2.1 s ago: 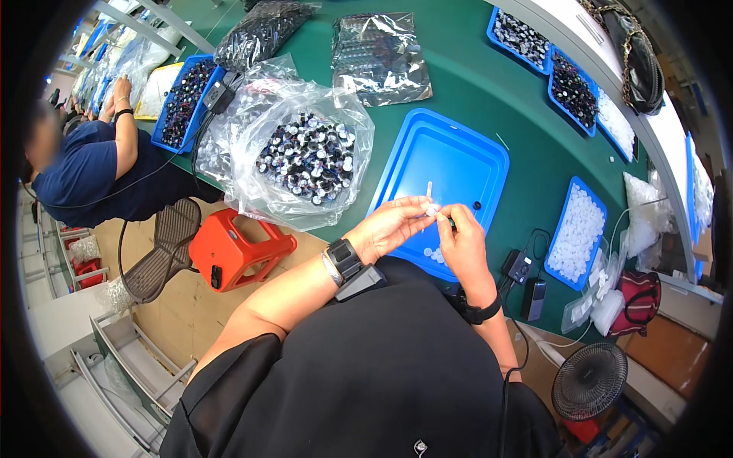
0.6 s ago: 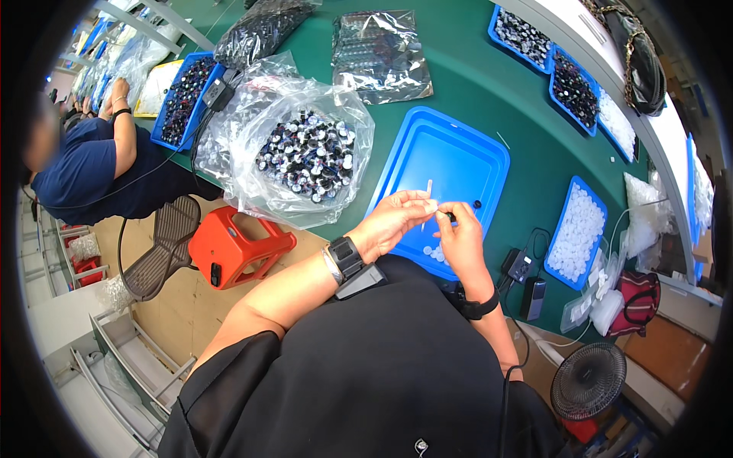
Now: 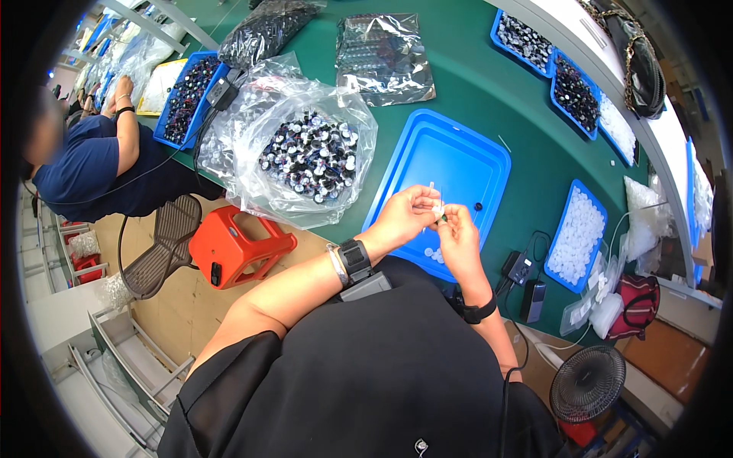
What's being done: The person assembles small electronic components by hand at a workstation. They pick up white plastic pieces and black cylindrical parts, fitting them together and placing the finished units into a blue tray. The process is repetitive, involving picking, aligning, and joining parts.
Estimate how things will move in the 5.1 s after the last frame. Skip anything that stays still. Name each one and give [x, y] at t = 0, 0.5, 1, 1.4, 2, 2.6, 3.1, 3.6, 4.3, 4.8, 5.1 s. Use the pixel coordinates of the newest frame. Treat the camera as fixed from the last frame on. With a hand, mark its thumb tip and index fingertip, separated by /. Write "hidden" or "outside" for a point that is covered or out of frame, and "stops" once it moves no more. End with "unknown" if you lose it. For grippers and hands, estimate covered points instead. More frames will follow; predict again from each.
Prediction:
left hand: [439, 215]/[438, 196] [439, 223]/[435, 196] [434, 210]/[441, 216] [440, 216]/[444, 215] [445, 218]/[444, 210] [443, 215]/[442, 216] [437, 207]/[445, 213] [428, 205]/[442, 216] [338, 170]/[357, 175] [429, 233]/[429, 228] [441, 251]/[442, 243]
right hand: [441, 219]/[443, 209] [441, 210]/[443, 211] [453, 210]/[457, 212] [451, 206]/[452, 207] [455, 203]/[449, 209] [450, 209]/[453, 214] [452, 206]/[448, 204] [432, 219]/[441, 213] [444, 215]/[448, 202] [478, 217]/[478, 211] [481, 227]/[480, 229]

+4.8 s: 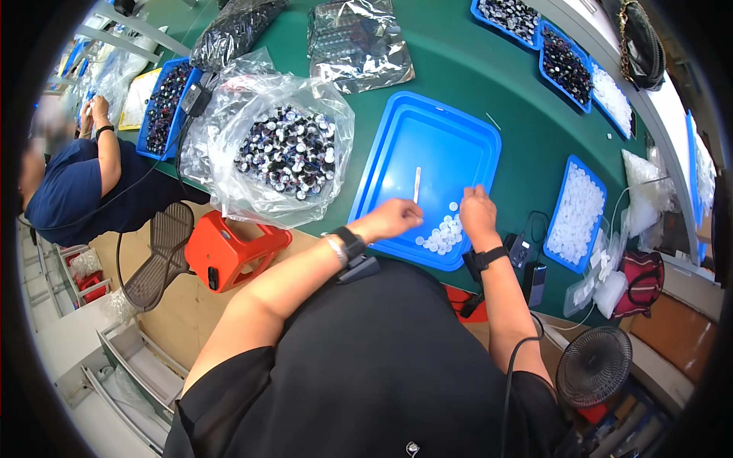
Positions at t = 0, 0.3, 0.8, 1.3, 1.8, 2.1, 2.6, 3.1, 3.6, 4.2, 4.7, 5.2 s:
left hand: [417, 222]/[418, 216] [433, 238]/[434, 230] [442, 229]/[441, 224] [420, 195]/[429, 194] [406, 192]/[418, 189] [408, 193]/[419, 189] [414, 197]/[422, 192] stops
right hand: [469, 200]/[469, 194] [473, 211]/[472, 214] [461, 221]/[459, 218] [446, 211]/[449, 212] [435, 212]/[438, 213] [436, 213]/[439, 215] [432, 212]/[436, 214] [432, 210]/[434, 211] stops

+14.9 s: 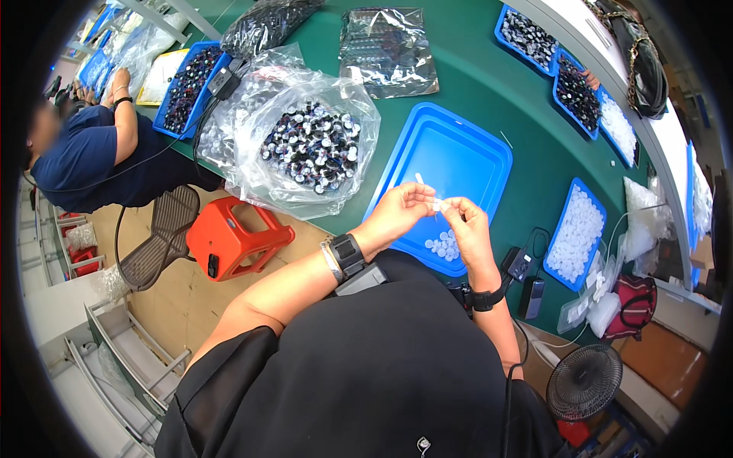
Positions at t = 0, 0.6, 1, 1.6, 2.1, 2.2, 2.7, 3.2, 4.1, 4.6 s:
right hand: [444, 207]/[440, 207] [440, 206]/[440, 205] [438, 206]/[439, 205] [442, 206]/[439, 209] [441, 206]/[440, 209] [441, 206]/[441, 208] [437, 210]/[438, 206] [432, 210]/[437, 204] [429, 216]/[432, 204] [437, 209]/[437, 199]

